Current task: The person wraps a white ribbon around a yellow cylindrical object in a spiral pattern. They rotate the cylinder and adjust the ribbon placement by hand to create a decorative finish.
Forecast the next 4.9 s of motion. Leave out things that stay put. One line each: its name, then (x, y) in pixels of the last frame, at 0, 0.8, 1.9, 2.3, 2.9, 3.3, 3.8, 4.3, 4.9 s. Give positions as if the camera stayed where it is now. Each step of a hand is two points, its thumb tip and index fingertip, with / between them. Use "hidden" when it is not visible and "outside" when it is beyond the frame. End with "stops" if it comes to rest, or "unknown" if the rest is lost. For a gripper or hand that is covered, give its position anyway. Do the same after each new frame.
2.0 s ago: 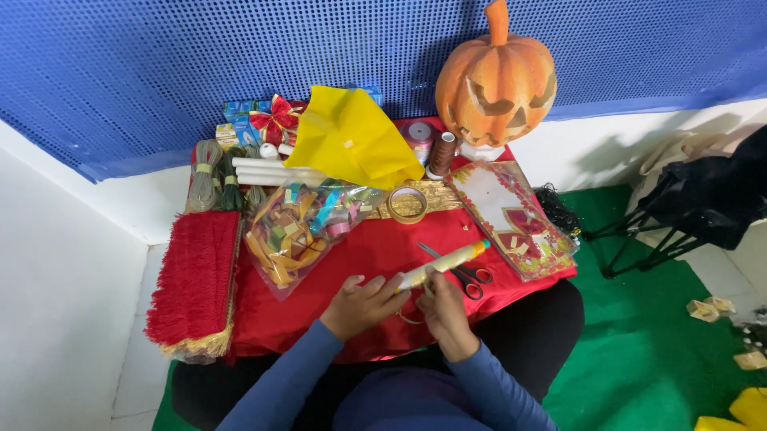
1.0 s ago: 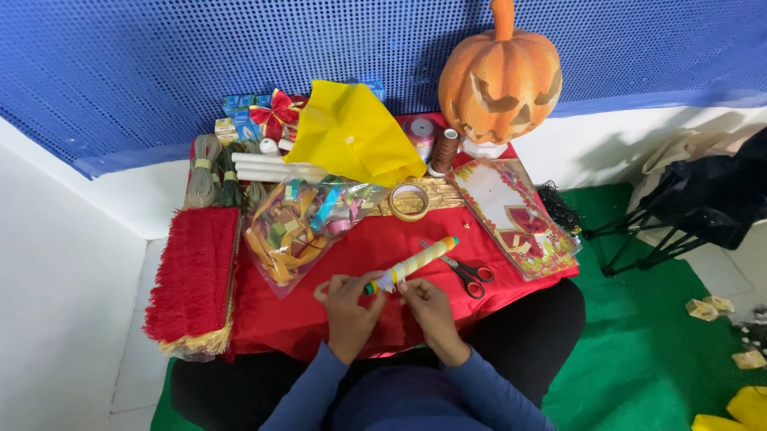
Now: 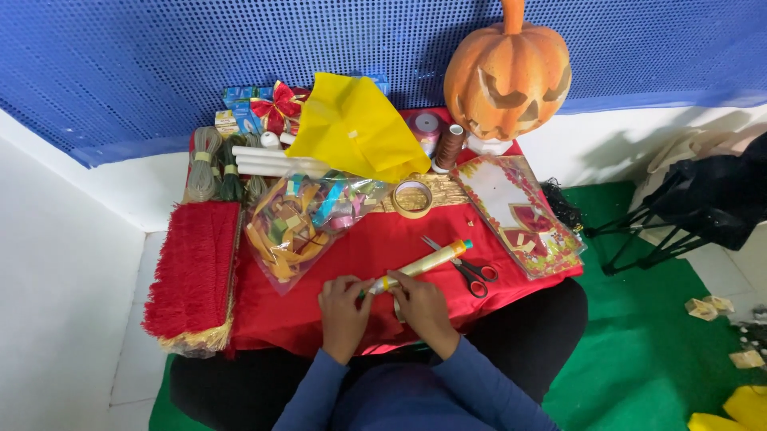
left hand: (372, 291)/(372, 279) (376, 287)/(376, 287) (372, 293)/(370, 293) (377, 297)/(370, 292) (370, 271)/(361, 257) (374, 278)/(372, 274) (373, 285)/(372, 276) stops

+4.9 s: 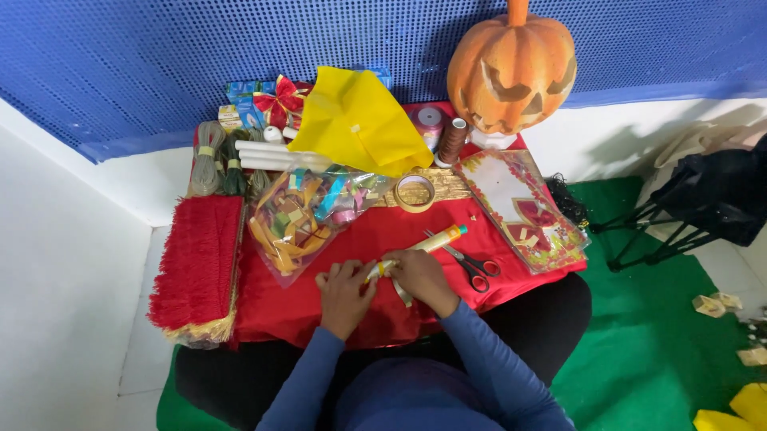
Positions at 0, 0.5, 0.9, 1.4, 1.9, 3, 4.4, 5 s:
yellow cylinder with green ends: (415, 253) (415, 251) (413, 251) (411, 251) (405, 246) (418, 238) (393, 246) (377, 253)
white ribbon: (407, 259) (407, 257) (406, 256) (402, 258) (399, 255) (409, 251) (394, 254) (380, 262)
left hand: (374, 279)/(375, 265) (376, 282)/(372, 262) (373, 280)/(370, 261) (369, 286)/(366, 267) (378, 288)/(370, 276) (383, 283)/(389, 278) (405, 274)/(396, 271) (393, 279)/(395, 258)
right hand: (391, 270)/(382, 258) (391, 268)/(382, 256) (390, 268)/(381, 256) (390, 278)/(385, 248) (398, 287)/(403, 253) (396, 282)/(398, 279) (400, 304)/(400, 299) (399, 312)/(394, 304)

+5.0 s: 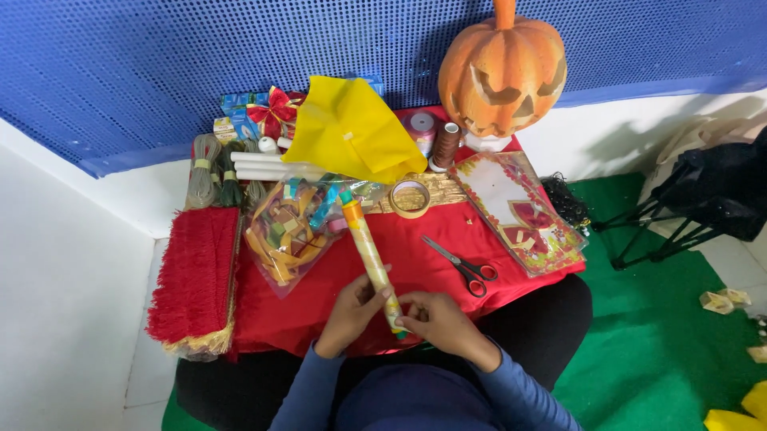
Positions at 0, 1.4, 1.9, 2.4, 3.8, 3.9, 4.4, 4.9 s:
yellow cylinder with green ends: (373, 263) (362, 286) (366, 285) (366, 290) (389, 271) (388, 264) (375, 266) (373, 265)
white ribbon: (376, 272) (366, 292) (370, 292) (371, 296) (391, 278) (390, 271) (378, 272) (377, 271)
left hand: (389, 289)/(391, 267) (379, 297)/(383, 290) (382, 303)/(386, 296) (376, 309)/(390, 299) (385, 296)/(405, 276) (398, 313)/(412, 293) (413, 316)/(415, 311) (409, 309)/(408, 309)
right hand: (396, 322)/(391, 314) (401, 357)/(402, 352) (414, 334)/(411, 336) (412, 329)/(409, 325) (409, 339)/(408, 339) (409, 336)/(417, 329) (416, 330)/(419, 326) (420, 331)/(415, 316)

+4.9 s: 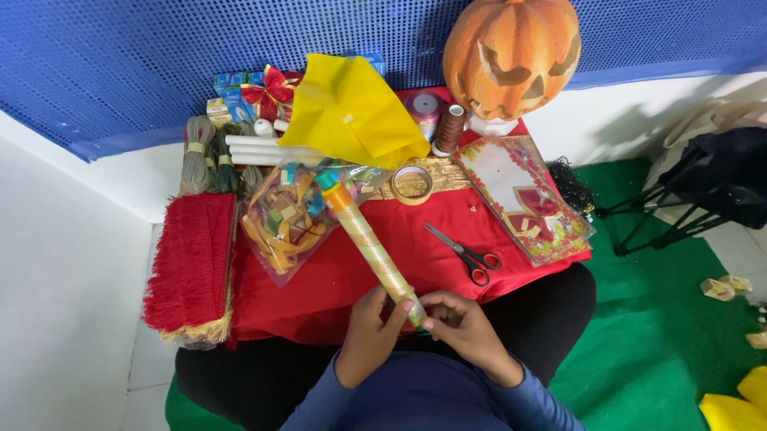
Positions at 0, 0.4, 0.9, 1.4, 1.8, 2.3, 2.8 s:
yellow cylinder with green ends: (375, 254) (378, 249) (379, 246) (390, 249) (393, 243) (409, 225) (423, 194)
white ribbon: (379, 260) (382, 255) (382, 252) (392, 255) (395, 249) (408, 230) (421, 201)
left hand: (411, 300)/(411, 299) (414, 298)/(411, 299) (413, 294)/(410, 298) (419, 294)/(409, 303) (415, 290)/(408, 284) (414, 270)/(389, 274) (370, 250)/(346, 218)
right hand: (423, 321)/(417, 305) (417, 311)/(417, 305) (418, 308)/(418, 301) (417, 304)/(416, 300) (421, 289)/(414, 271) (410, 226)/(416, 212) (433, 175)/(428, 173)

